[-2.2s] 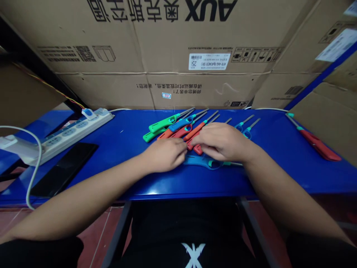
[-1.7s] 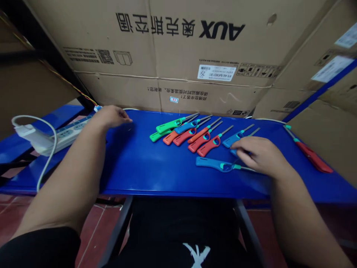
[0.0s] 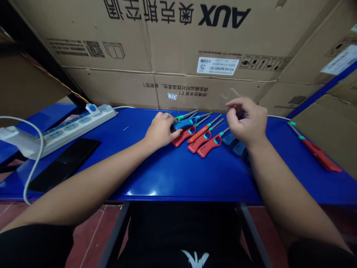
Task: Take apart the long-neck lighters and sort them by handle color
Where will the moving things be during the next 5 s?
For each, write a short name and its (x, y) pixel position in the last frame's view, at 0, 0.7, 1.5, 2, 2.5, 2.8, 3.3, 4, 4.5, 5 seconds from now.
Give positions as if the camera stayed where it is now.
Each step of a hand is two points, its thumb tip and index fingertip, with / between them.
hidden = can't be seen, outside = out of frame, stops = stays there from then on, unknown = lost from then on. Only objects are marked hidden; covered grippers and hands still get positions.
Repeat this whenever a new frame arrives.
blue long-neck lighter: (185, 124) (210, 159) (204, 166) (207, 166) (198, 167) (205, 167) (196, 167) (199, 167) (204, 167) (199, 166)
small dark screwdriver: (240, 114) (227, 129) (210, 150) (208, 138) (207, 144) (206, 147) hidden hidden hidden hidden
left hand: (181, 131)/(177, 124) (198, 167)/(199, 155) (198, 178)/(198, 163) (198, 179)/(199, 163) (198, 179)/(199, 164) (198, 179)/(199, 163) (198, 179)/(197, 167) (197, 177)/(200, 162) (197, 177)/(196, 164) (197, 177)/(196, 164)

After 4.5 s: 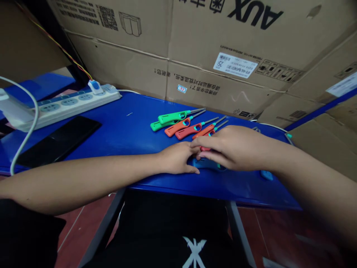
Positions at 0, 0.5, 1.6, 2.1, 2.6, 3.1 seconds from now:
right hand: (203, 154)/(197, 151) (206, 159)/(194, 152) (206, 158)/(203, 155) (203, 158)/(204, 155) (204, 163)/(201, 160) (213, 166)/(202, 162)

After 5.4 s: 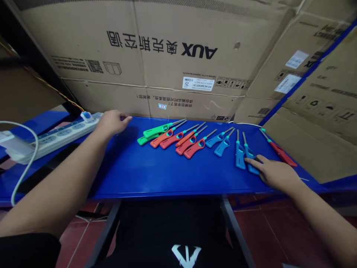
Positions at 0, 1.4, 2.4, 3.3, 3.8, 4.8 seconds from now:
blue long-neck lighter: (250, 161) hidden (260, 151) stops
red long-neck lighter: (195, 149) (195, 149) (193, 158) (198, 161) (202, 155) (186, 160)
red long-neck lighter: (186, 146) (186, 146) (184, 151) (186, 157) (190, 149) (190, 149)
red long-neck lighter: (171, 141) hidden (175, 146) (175, 151) stops
orange long-neck lighter: (185, 138) (188, 133) (170, 136) (175, 139) (172, 140) (166, 142)
right hand: (261, 167)/(245, 159) (259, 131)/(256, 128) (181, 154)/(178, 144) (184, 151)/(179, 148) (204, 138)/(200, 135) (192, 135)/(186, 142)

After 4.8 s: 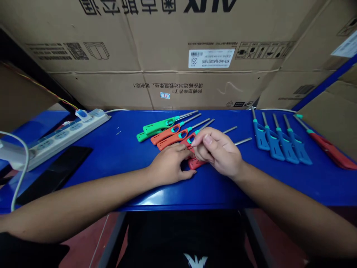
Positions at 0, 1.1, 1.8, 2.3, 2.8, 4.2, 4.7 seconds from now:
right hand: (205, 138)/(196, 148) (188, 136)/(185, 145) (190, 155)/(184, 152) (194, 159)/(181, 158) unknown

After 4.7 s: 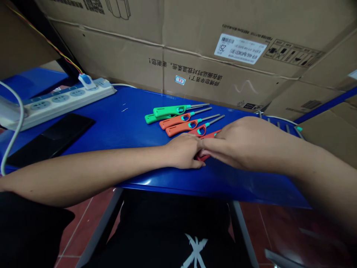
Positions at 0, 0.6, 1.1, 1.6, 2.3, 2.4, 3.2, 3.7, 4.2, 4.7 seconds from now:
red long-neck lighter: (204, 156) (214, 150) (216, 150) (217, 151) (220, 153) (219, 152) (220, 152) (216, 154) stops
small dark screwdriver: hidden (242, 128) (244, 123) (246, 126) (246, 133) (251, 128) (236, 135) stops
left hand: (203, 163)/(201, 156) (206, 164)/(198, 156) (202, 155)/(196, 151) (196, 153)/(189, 152) (196, 152)/(191, 149) (196, 152)/(191, 149) (197, 150)/(191, 146) (195, 152)/(190, 145) (192, 150)/(189, 149) (192, 148)/(188, 145)
right hand: (212, 152)/(205, 151) (238, 127)/(228, 128) (237, 122)/(232, 123) (237, 123)/(230, 123) (240, 135)/(231, 135) (242, 132)/(233, 133) (233, 136)/(224, 137) stops

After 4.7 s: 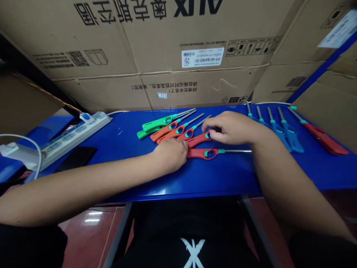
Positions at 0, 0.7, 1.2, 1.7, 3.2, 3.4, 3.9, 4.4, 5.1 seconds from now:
small dark screwdriver: (216, 131) (211, 141) (209, 142) (210, 138) stops
left hand: (182, 154)/(180, 151) (188, 161)/(183, 155) (165, 141)/(162, 143) unknown
right hand: (212, 133)/(206, 136) (202, 142)/(194, 144) (199, 142)/(193, 145) (201, 140)/(195, 142) (202, 139)/(197, 142) stops

